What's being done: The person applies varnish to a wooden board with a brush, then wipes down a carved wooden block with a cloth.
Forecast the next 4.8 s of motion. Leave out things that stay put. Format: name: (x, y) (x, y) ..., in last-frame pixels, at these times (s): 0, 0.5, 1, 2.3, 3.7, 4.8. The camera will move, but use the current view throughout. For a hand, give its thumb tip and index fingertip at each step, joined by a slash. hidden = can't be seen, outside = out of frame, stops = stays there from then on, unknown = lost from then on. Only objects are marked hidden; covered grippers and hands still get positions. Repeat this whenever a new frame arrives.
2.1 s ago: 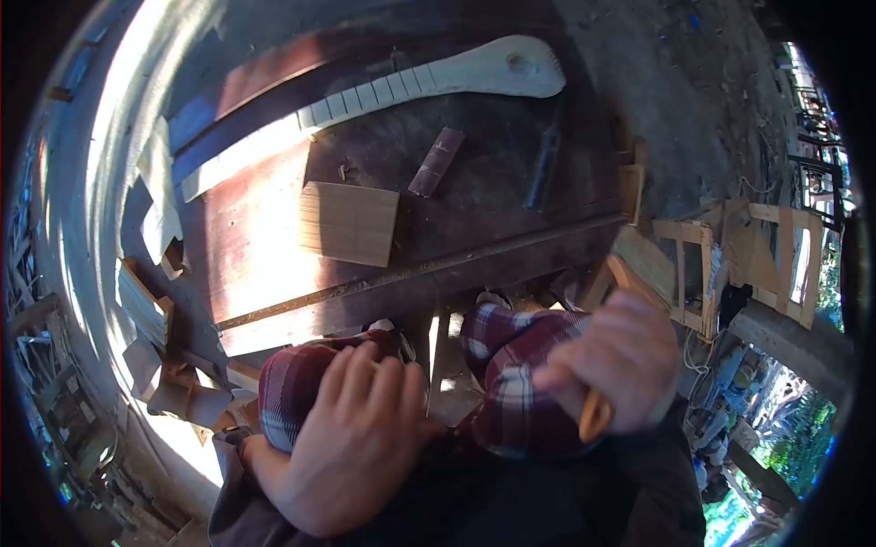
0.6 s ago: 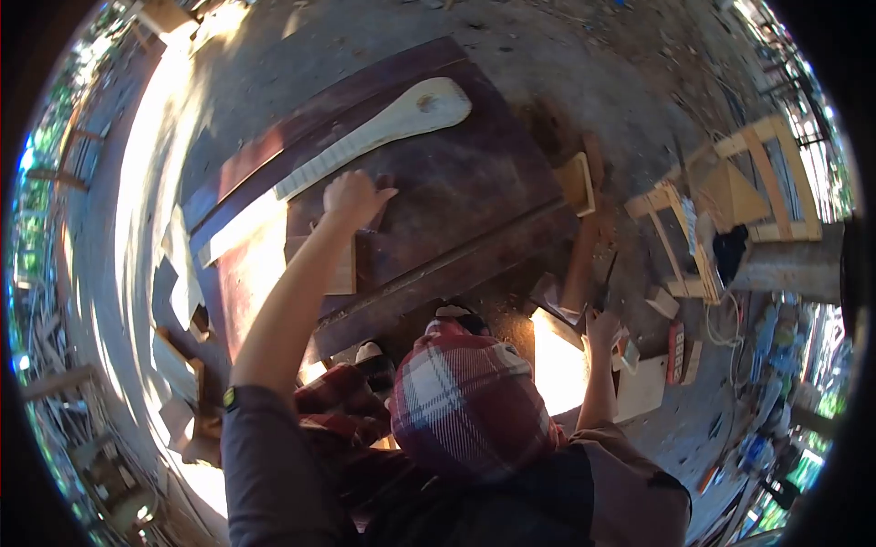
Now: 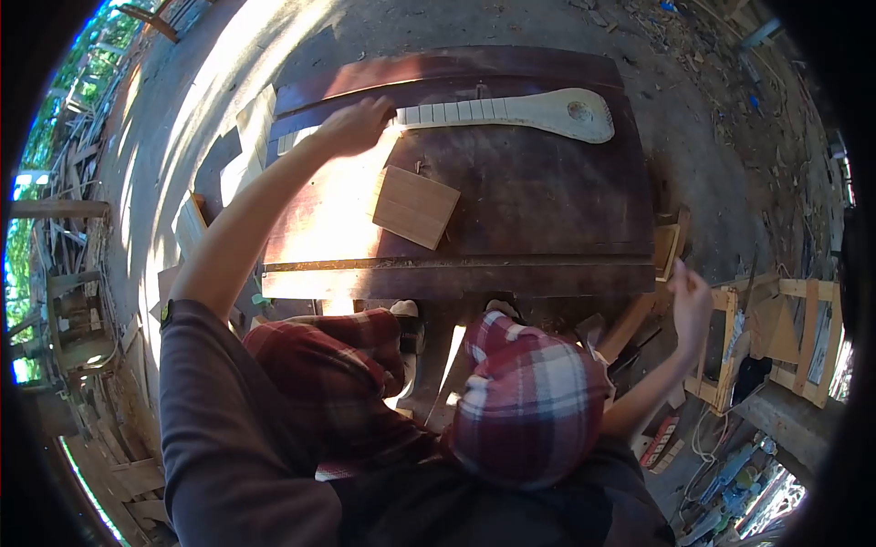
carved wooden block: (415, 208) (424, 189) (316, 119) (103, 241) (148, 411) (134, 404)
paintbrush with orange handle: hidden hidden hidden hidden (280, 241) (344, 250)
pale wooden instrument neck: (458, 114) (458, 114) (460, 115) (663, 310) (430, 326) (430, 326)
reddish sandpaper strip: hidden hidden hidden (169, 291) (161, 398) hidden
left hand: (381, 129)/(394, 108) (393, 213)/(410, 147) (294, 107)/(328, 108) (58, 295)/(111, 186) (121, 443)/(122, 375) (118, 437)/(119, 371)
right hand: (678, 260)/(675, 279) (573, 189)/(591, 215) (445, 129)/(464, 109) (659, 293)/(660, 295) (272, 256)/(283, 254) (309, 244)/(338, 242)

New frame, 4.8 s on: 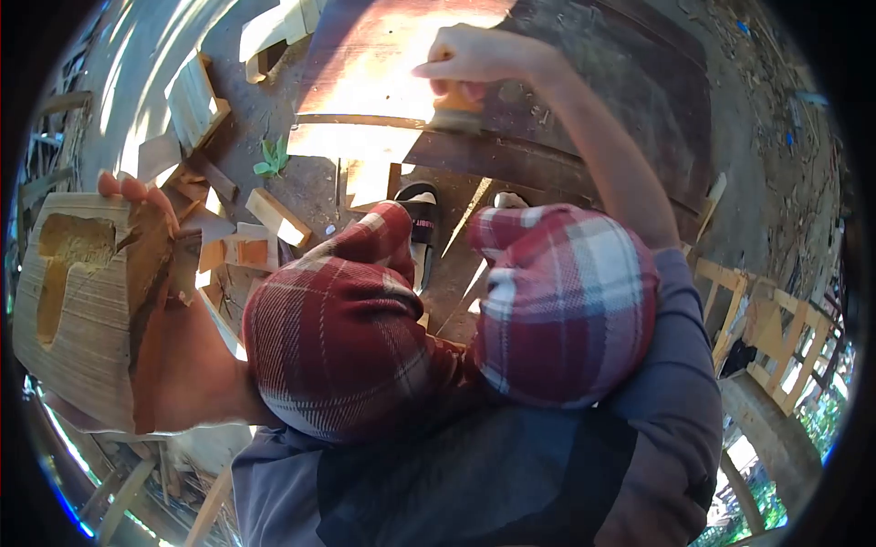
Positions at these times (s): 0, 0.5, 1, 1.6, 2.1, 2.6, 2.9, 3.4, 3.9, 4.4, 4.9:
carved wooden block: (89, 308) (86, 286) (79, 320) (81, 313) (77, 313) (76, 315) (76, 316) (75, 319) (79, 254) (101, 198) (90, 225)
paintbrush with orange handle: (456, 98) (411, 70) (339, 69) (304, 96) (317, 104) (312, 102) (309, 101) (528, 100) (584, 115) (548, 110) (617, 122)
reddish sandpaper strip: hidden hidden (160, 286) (164, 282) (162, 281) hidden hidden hidden hidden (234, 175) (220, 196)
left hand: (60, 387)/(68, 245) (50, 368)/(64, 233) (47, 368)/(61, 237) (49, 360)/(62, 232) (44, 369)/(55, 240) unknown
right hand: (414, 78)/(446, 89) (363, 63)/(397, 74) (318, 64)/(351, 79) (280, 103)/(311, 101) (293, 106)/(321, 107) (308, 93)/(324, 95) (279, 104)/(311, 107) (497, 89)/(517, 112) (566, 100)/(565, 120) (522, 96)/(523, 110) (599, 93)/(592, 122)

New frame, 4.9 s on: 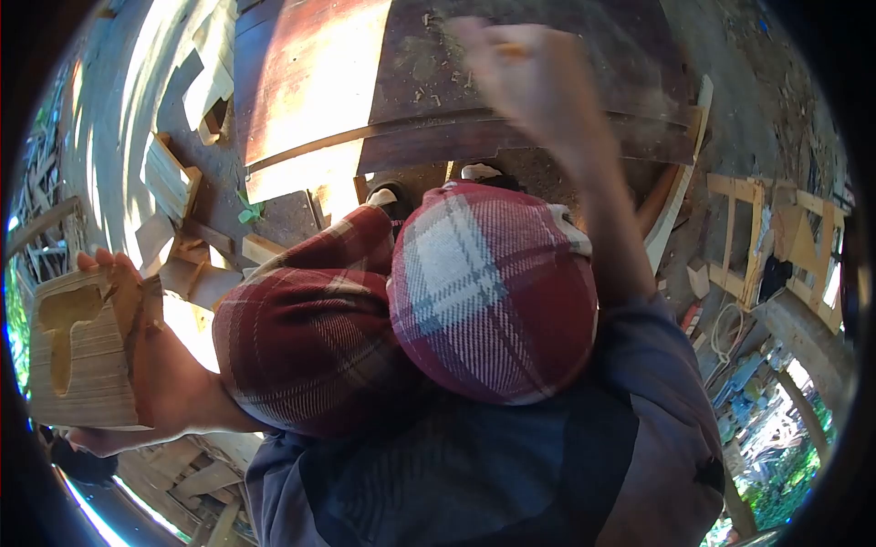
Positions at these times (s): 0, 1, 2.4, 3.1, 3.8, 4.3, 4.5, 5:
carved wooden block: (85, 349) (85, 380) hidden hidden hidden (58, 343) (63, 318) (87, 323)
paintbrush with orange handle: (504, 57) (425, 96) (640, 125) (725, 131) (710, 141) (727, 146) (690, 133) (619, 99)
reddish sandpaper strip: (152, 298) (146, 318) hidden hidden hidden hidden hidden hidden
left hand: (62, 420)/(66, 287) (64, 459)/(46, 304) unknown
right hand: (457, 38)/(482, 70) (401, 100)/(413, 101) (658, 97)/(645, 114) (735, 113)/(728, 120) (713, 139)/(711, 140) (725, 147)/(727, 143) (707, 138)/(701, 137) (664, 76)/(650, 87)

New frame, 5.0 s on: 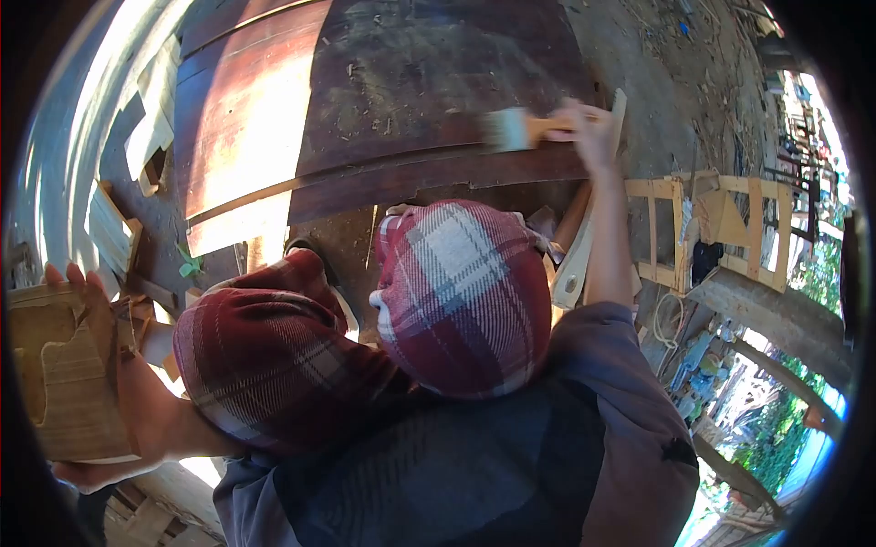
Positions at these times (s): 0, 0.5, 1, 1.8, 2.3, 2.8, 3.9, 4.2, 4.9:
carved wooden block: (63, 372) (71, 393) (77, 388) (80, 394) (78, 401) (61, 383) (70, 270) (60, 271) (54, 353)
paintbrush with orange handle: (527, 129) (520, 92) (561, 88) (379, 84) (416, 92) (472, 89) (561, 44) (590, 38) (165, 186)
right hand: (569, 101)/(557, 113) (547, 68)/(544, 68) (598, 65)/(590, 72) (389, 34)/(397, 55) (442, 46)/(442, 63) (496, 47)/(490, 71) (597, 21)/(588, 35) (595, 11)/(598, 32) (151, 195)/(165, 192)

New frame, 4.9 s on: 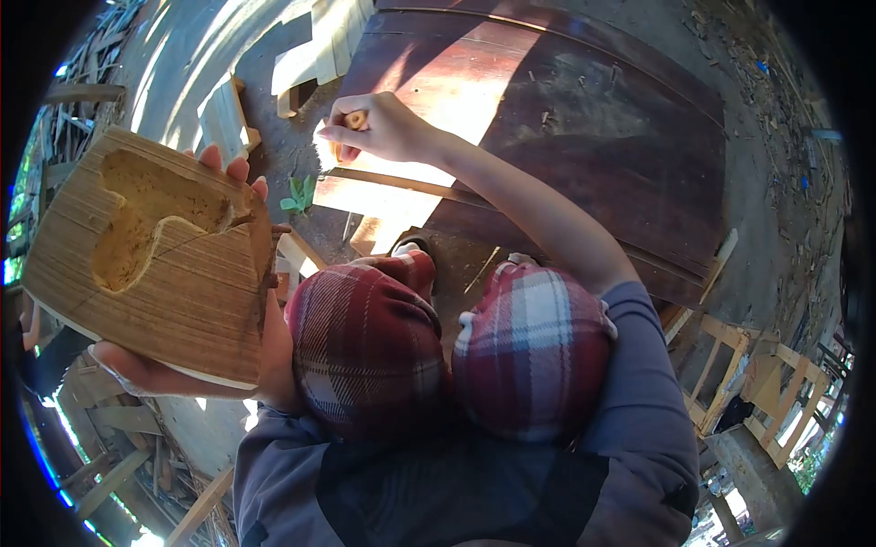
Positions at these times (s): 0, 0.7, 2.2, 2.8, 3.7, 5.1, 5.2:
carved wooden block: (151, 257) (150, 270) (131, 310) (125, 322) (137, 319) hidden hidden
paintbrush with orange handle: (342, 134) (381, 95) (319, 181) (326, 157) (504, 189) (594, 246) (636, 260)
left hand: (97, 341)/(136, 190) (137, 250)/(168, 161) (117, 422)/(109, 252) (96, 398)/(111, 274) (101, 387)/(110, 249) unknown
right hand: (325, 135)/(337, 139) (363, 96)/(369, 93) (311, 190)/(323, 185) (328, 165)/(349, 163) (498, 170)/(501, 182) (605, 265)/(599, 251) (645, 275)/(641, 263)

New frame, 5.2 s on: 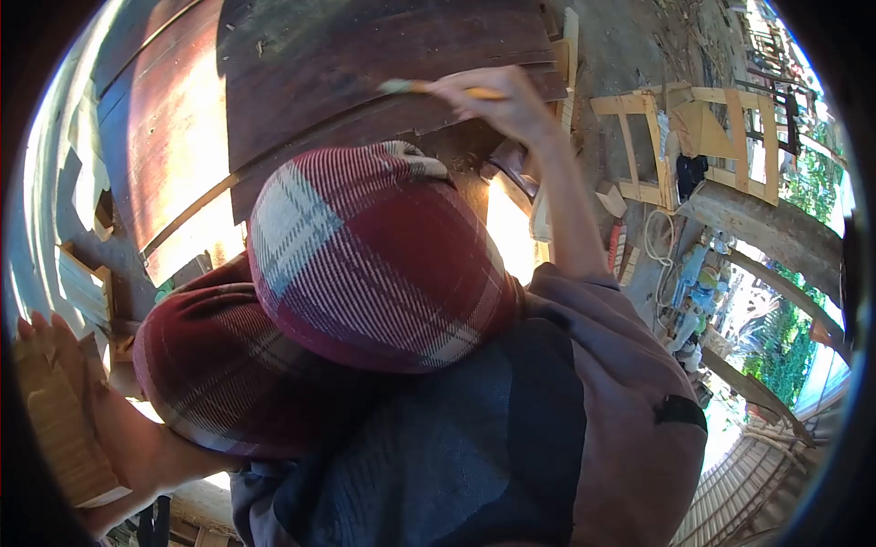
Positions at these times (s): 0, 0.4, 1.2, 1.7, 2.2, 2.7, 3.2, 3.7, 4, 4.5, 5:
carved wooden block: hidden hidden hidden (45, 401) hidden hidden (56, 432) (56, 431) (60, 441) (66, 441) (60, 430)
paintbrush with orange handle: (424, 89) (398, 105) (604, 74) (533, 46) (157, 106) (177, 34) (160, 65) (113, 148) (117, 131) (125, 105) (98, 113)
right hand: (446, 95)/(434, 87) (430, 111)/(419, 99) (600, 48)/(593, 60) (543, 11)/(544, 27) (148, 84)/(159, 97) (158, 3)/(176, 12) (138, 55)/(154, 59) (101, 125)/(112, 130) (150, 27)/(165, 24) (108, 75)/(119, 75) (89, 84)/(98, 96)

